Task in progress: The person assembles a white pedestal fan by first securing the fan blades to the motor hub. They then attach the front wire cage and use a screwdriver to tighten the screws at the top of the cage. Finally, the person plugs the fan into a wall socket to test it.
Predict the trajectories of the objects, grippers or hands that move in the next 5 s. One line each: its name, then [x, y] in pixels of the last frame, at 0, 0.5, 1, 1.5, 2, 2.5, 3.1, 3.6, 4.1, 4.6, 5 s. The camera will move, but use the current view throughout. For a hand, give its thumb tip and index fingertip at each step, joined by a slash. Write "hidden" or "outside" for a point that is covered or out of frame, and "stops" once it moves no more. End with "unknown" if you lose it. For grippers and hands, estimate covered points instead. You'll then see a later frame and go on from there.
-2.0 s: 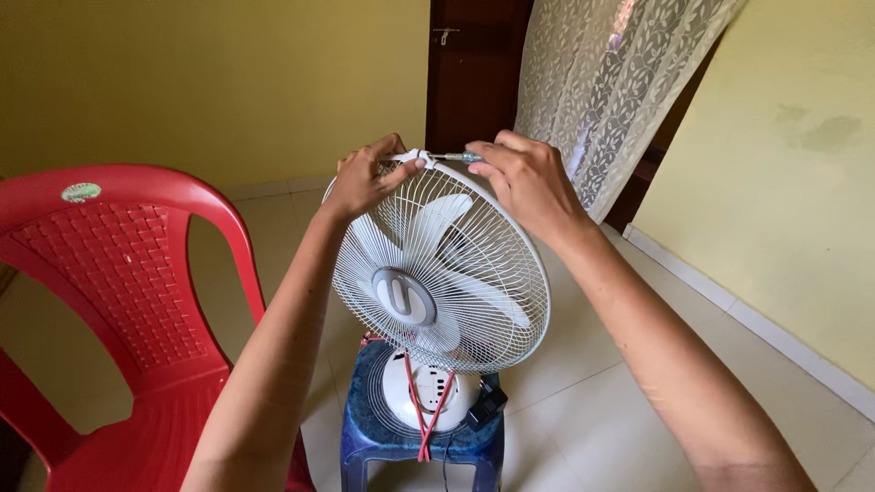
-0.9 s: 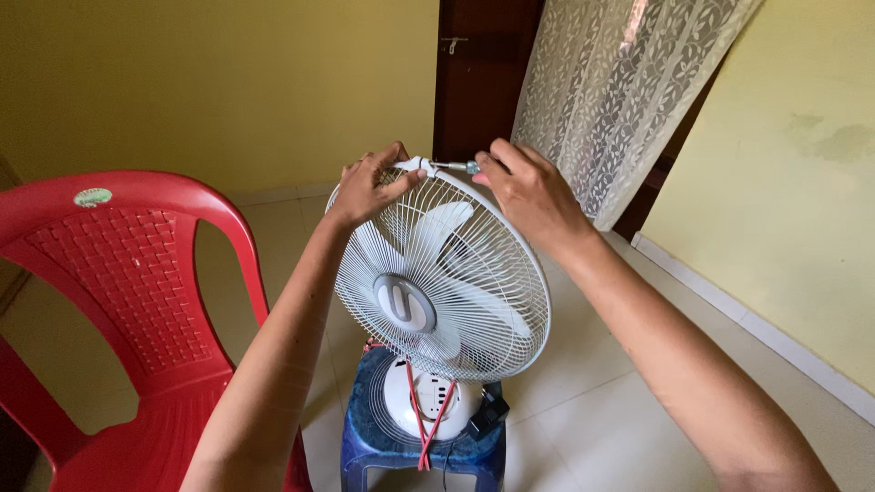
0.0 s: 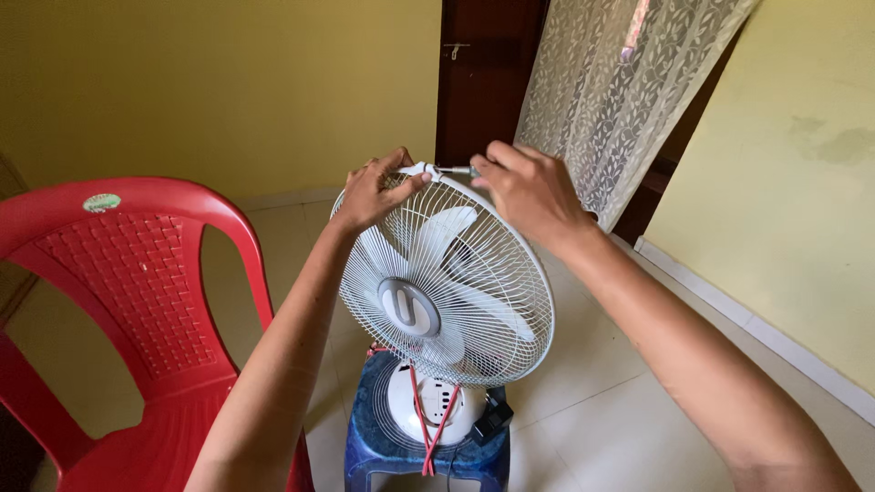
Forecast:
small blue-grey screwdriver: [472, 171] [477, 177] [472, 178] [471, 181] [457, 175] [465, 177] [485, 174] [558, 205] [616, 310] [602, 318] [575, 345]
left hand: [431, 180]/[414, 178] [430, 181]/[414, 181] [435, 179]/[438, 172] [435, 177]/[439, 174] [428, 181]/[433, 178] [426, 185]/[434, 177] [426, 181]/[428, 173] [415, 168]/[424, 164] [360, 188]/[351, 217] [322, 243]/[342, 250] [312, 296]/[348, 282]
right hand: [476, 182]/[479, 167] [478, 185]/[481, 175] [481, 188]/[487, 176] [484, 187]/[492, 184] [487, 190]/[474, 171] [475, 185]/[474, 170] [500, 188]/[505, 189] [513, 231]/[537, 232] [578, 309]/[592, 325] [580, 317]/[580, 318] [550, 349]/[557, 343]

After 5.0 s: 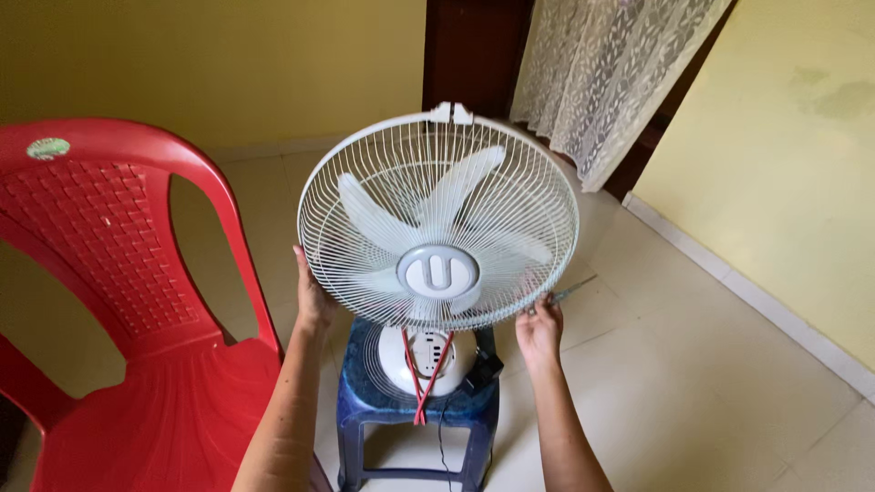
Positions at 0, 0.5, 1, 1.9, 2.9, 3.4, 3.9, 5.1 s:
small blue-grey screwdriver: [562, 295] [529, 310] [533, 322] [553, 188] [475, 119] [478, 116] [483, 111] [471, 112]
left hand: [294, 250]/[332, 235] [311, 288]/[348, 262] [304, 265]/[330, 251] [426, 123]/[418, 111] [421, 122]/[426, 111] [425, 122]/[424, 111] [430, 124]/[425, 110] [434, 125]/[432, 110]
right hand: [537, 300]/[545, 294] [511, 312]/[515, 305] [536, 314]/[536, 310] [567, 200]/[556, 212] [486, 128]/[488, 115] [486, 129]/[491, 112] [493, 116]/[494, 108] [485, 116]/[476, 104]

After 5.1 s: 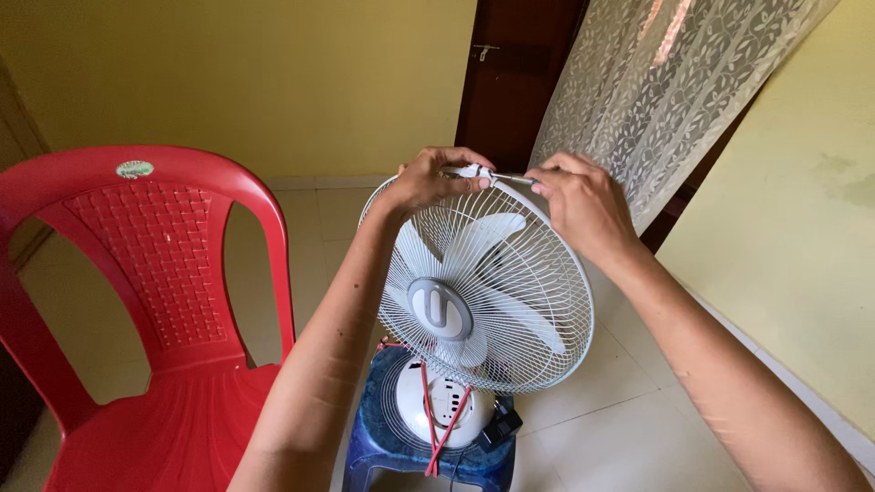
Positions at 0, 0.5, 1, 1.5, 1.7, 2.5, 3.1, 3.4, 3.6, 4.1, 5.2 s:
small blue-grey screwdriver: [525, 180] [518, 172] [532, 177] [576, 205] [582, 203] [629, 354] [574, 384] [642, 342] [597, 244] [553, 191] [551, 188]
left hand: [488, 188]/[486, 173] [493, 188]/[488, 176] [505, 193]/[485, 173] [471, 174]/[479, 164] [464, 171]/[471, 166] [356, 267]/[381, 263] [378, 317]/[395, 309] [377, 203]/[377, 195] [495, 207]/[483, 169] [497, 184]/[497, 173] [498, 187]/[499, 174]
right hand: [538, 185]/[530, 174] [541, 182]/[524, 169] [552, 182]/[528, 174] [551, 204]/[559, 192] [553, 207]/[555, 198] [610, 336]/[604, 325] [566, 368]/[562, 358] [617, 339]/[618, 331] [597, 257]/[601, 232] [567, 201]/[562, 182] [557, 192]/[558, 195]

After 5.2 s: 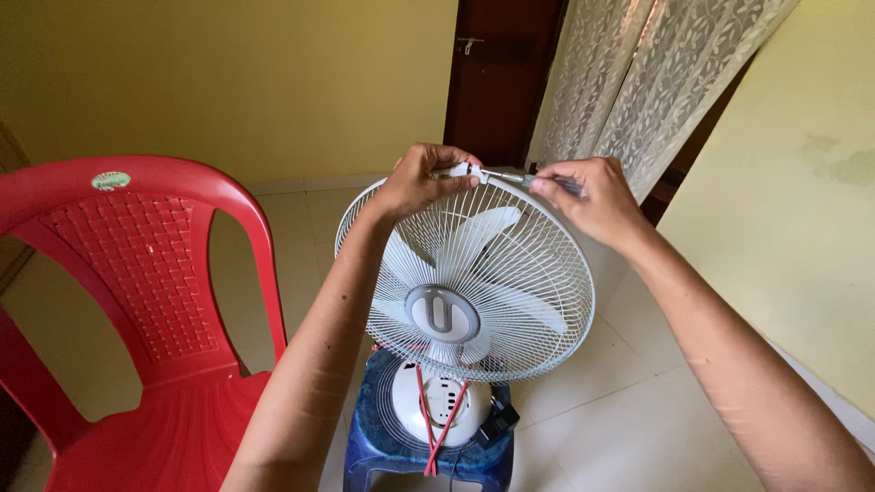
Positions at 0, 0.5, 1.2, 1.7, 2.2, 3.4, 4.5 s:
small blue-grey screwdriver: [530, 180] [533, 179] [533, 178] [532, 184] [525, 186] [518, 178] [617, 309]
left hand: [477, 183]/[477, 169] [478, 184]/[477, 168] [476, 185]/[475, 170] [477, 186]/[475, 170] [473, 184]/[474, 169] [472, 184]/[474, 168] [380, 263]/[358, 238]
right hand: [537, 185]/[538, 188] [531, 172]/[549, 184] [526, 183]/[537, 176] [525, 188]/[537, 186] [518, 190]/[533, 189] [513, 184]/[531, 184] [578, 306]/[595, 304]

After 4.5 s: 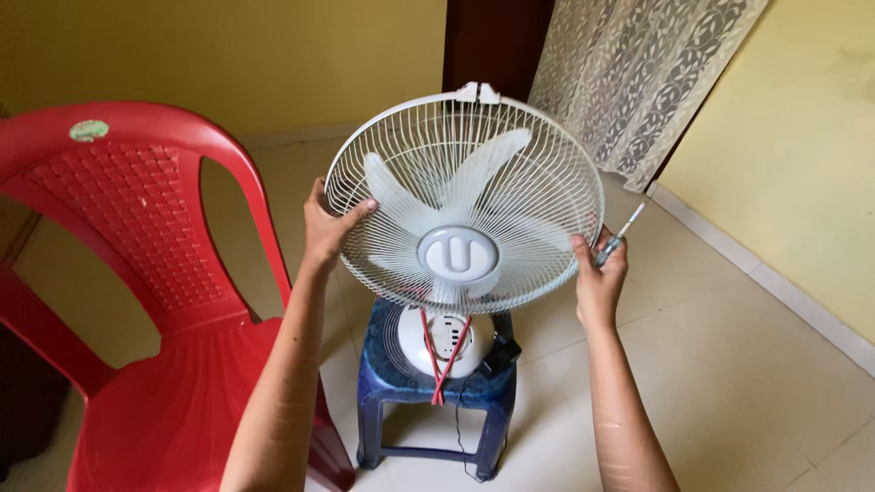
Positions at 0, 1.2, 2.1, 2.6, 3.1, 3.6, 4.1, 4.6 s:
small blue-grey screwdriver: [614, 242] [520, 319] [556, 333] [482, 339] [274, 350] [257, 371] [241, 392] [224, 413]
left hand: [372, 204]/[349, 180] [342, 275]/[378, 252] [370, 255]/[348, 226] [390, 312]/[390, 308] [275, 357]/[266, 368] [244, 405]/[211, 381] [266, 393]/[230, 379] [380, 353]/[347, 321]
right hand: [575, 241]/[592, 238] [518, 301]/[523, 292] [536, 329]/[544, 331] [475, 354]/[481, 333] [431, 385]/[428, 376] [444, 381]/[438, 380] [466, 387]/[461, 386] [467, 386]/[469, 367]

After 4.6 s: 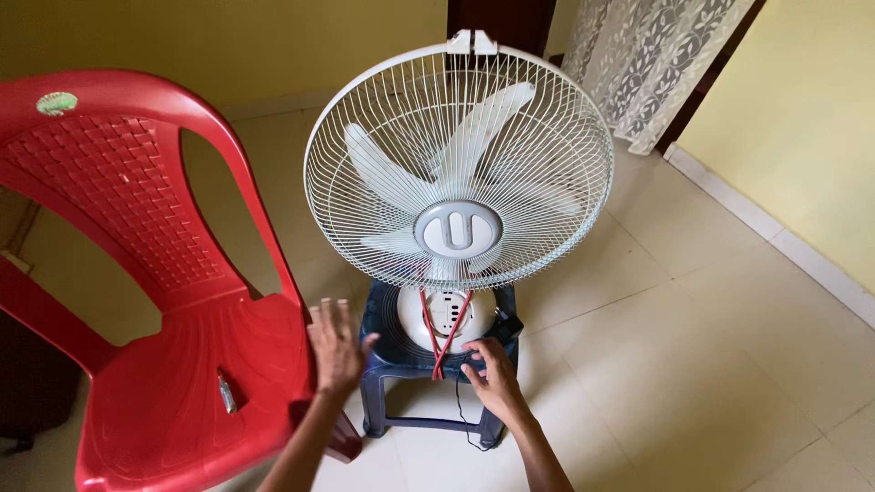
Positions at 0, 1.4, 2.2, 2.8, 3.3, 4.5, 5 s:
white table fan with wire cage: [458, 204] [458, 204] [458, 204] [458, 204] [458, 204] [458, 204] [445, 238]
black power adapter with cord: [506, 331] [499, 327] [506, 328] [486, 328] [485, 321] [502, 297] [516, 357]
left hand: [376, 333]/[341, 300] [428, 333]/[386, 303] [432, 336]/[390, 307] [434, 346]/[384, 306] [436, 345]/[380, 307] [524, 362]/[507, 347] [521, 359]/[513, 357]
right hand: [465, 367]/[467, 347] [475, 334]/[500, 314] [482, 341]/[498, 323] [475, 334]/[486, 325] [477, 336]/[486, 326] [504, 272]/[533, 251] [463, 176]/[440, 127]

